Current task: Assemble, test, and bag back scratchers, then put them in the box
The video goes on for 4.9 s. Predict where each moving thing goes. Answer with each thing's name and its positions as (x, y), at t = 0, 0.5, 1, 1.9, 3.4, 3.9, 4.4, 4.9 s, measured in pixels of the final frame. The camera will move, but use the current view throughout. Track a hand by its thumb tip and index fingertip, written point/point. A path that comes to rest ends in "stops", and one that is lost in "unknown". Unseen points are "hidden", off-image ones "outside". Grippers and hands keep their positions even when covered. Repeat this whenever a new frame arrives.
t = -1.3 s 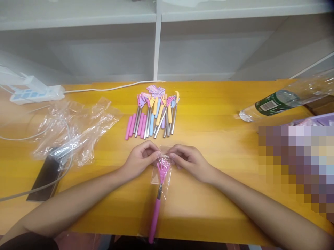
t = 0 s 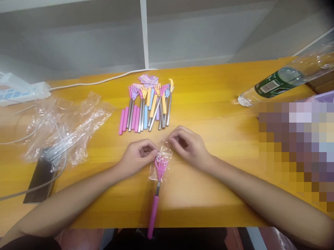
pink back scratcher in clear bag: (158, 190) (153, 193) (150, 199) (151, 195) (144, 189) (144, 189) (144, 187) (148, 186)
small pink label card: hidden hidden hidden hidden hidden (150, 70) (168, 121) (170, 122)
left hand: (158, 152)/(156, 154) (155, 156)/(153, 156) (160, 154)/(157, 156) (159, 151)/(157, 154) (144, 134)/(147, 141) (145, 135)/(146, 143) (146, 136)/(139, 136) (151, 142)/(152, 138)
right hand: (170, 140)/(170, 143) (169, 145)/(170, 147) (164, 158)/(166, 156) (168, 140)/(170, 142) (139, 84)/(145, 86) (155, 69)/(156, 76) (174, 122)/(173, 123) (173, 124)/(174, 124)

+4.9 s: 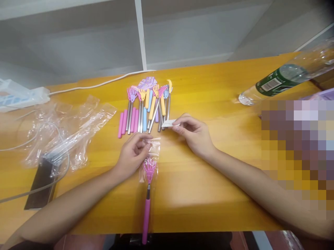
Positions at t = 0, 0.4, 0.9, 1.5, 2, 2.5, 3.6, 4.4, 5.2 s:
pink back scratcher in clear bag: (149, 190) (149, 190) (149, 188) (149, 188) (150, 188) (150, 187) (150, 187) (158, 179) (161, 181)
small pink label card: (170, 124) (170, 127) (164, 133) (158, 139) (159, 139) (158, 141) (155, 147) (162, 139) (161, 138)
left hand: (151, 145)/(152, 140) (153, 151)/(156, 136) (155, 152)/(157, 134) (151, 149)/(157, 134) (153, 152)/(158, 135) (152, 154)/(159, 135) (151, 153)/(158, 133) (157, 151)/(157, 131) (157, 153)/(157, 129)
right hand: (172, 126)/(174, 126) (173, 128)/(176, 125) (169, 135)/(174, 133) (166, 140)/(163, 136) (167, 139)/(164, 136) (167, 141)/(163, 139) (166, 148)/(155, 142) (168, 133)/(168, 130) (168, 136)/(165, 139)

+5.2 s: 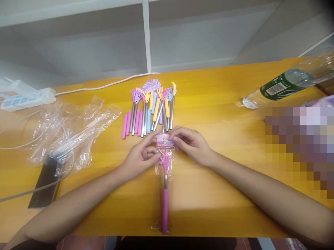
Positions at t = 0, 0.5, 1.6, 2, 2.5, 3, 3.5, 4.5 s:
pink back scratcher in clear bag: (165, 183) (165, 182) (169, 181) (166, 192) (174, 184) (181, 165) hidden hidden
small pink label card: (165, 140) (165, 140) (168, 138) (159, 149) (159, 144) (151, 136) hidden hidden
left hand: (161, 155)/(161, 131) (160, 155)/(166, 138) (160, 156)/(163, 141) (163, 151)/(157, 152) (160, 147)/(160, 143) (152, 143)/(153, 137) (154, 147)/(156, 149) (149, 152)/(156, 153)
right hand: (172, 138)/(169, 141) (175, 139)/(177, 141) (169, 140)/(168, 135) (161, 152)/(159, 144) (171, 140)/(165, 135) (168, 162)/(173, 163) outside (185, 127)/(185, 130)

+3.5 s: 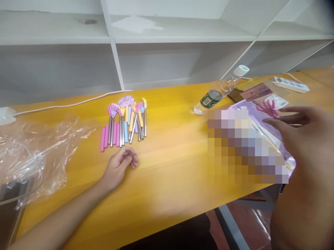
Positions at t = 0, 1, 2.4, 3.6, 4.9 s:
yellow-claw telescopic back scratcher: (146, 117) (146, 117) (152, 117) (176, 106) (148, 137)
yellow handle grip: (140, 119) (140, 119) (140, 119) (140, 119) (137, 148)
left hand: (132, 154)/(135, 156) (129, 160)/(135, 160) (133, 165)/(138, 165) (134, 165)/(139, 165) (134, 157)/(138, 151)
right hand: (262, 118)/(279, 110) (158, 134)/(158, 137) (157, 127)/(161, 130) (166, 120)/(168, 117) (143, 142)/(145, 147)

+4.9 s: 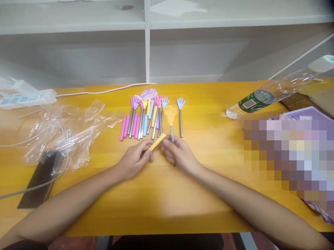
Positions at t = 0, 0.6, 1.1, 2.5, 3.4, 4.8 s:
yellow-claw telescopic back scratcher: (172, 133) (196, 126) (195, 128) (200, 127) (197, 135) (191, 137)
yellow handle grip: (157, 142) (156, 143) (156, 143) (155, 146) (155, 150) (153, 152)
left hand: (152, 151)/(155, 146) (146, 147)/(151, 147) (149, 146)/(148, 152) (151, 148)/(150, 153) (153, 151)/(152, 156) (153, 154)/(151, 160)
right hand: (164, 138)/(164, 143) (193, 121)/(183, 132) (191, 123)/(183, 132) (188, 126)/(179, 134) (177, 136)/(166, 145) (190, 125)/(195, 142)

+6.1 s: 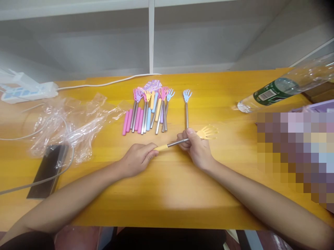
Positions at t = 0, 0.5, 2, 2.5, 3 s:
yellow-claw telescopic back scratcher: (192, 138) (190, 140) (180, 141) (181, 145) (185, 137)
yellow handle grip: (157, 149) (157, 149) (150, 150) (150, 152) (151, 148)
left hand: (157, 151)/(152, 157) (157, 151)/(152, 157) (157, 151)/(158, 150) (159, 154)/(158, 155) (157, 149)/(153, 152)
right hand: (189, 128)/(191, 144) (188, 130)/(189, 145) (181, 134)/(186, 148) (182, 139)/(184, 154) (192, 126)/(195, 144)

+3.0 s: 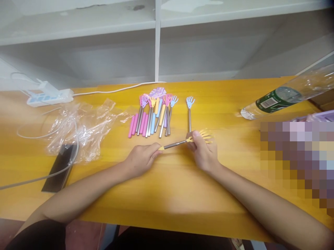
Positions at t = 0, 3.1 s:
yellow-claw telescopic back scratcher: (187, 141) (228, 115)
yellow handle grip: (155, 150) (148, 145)
left hand: (160, 151)/(157, 154) (153, 146)/(150, 150)
right hand: (193, 130)/(197, 148) (298, 69)/(294, 95)

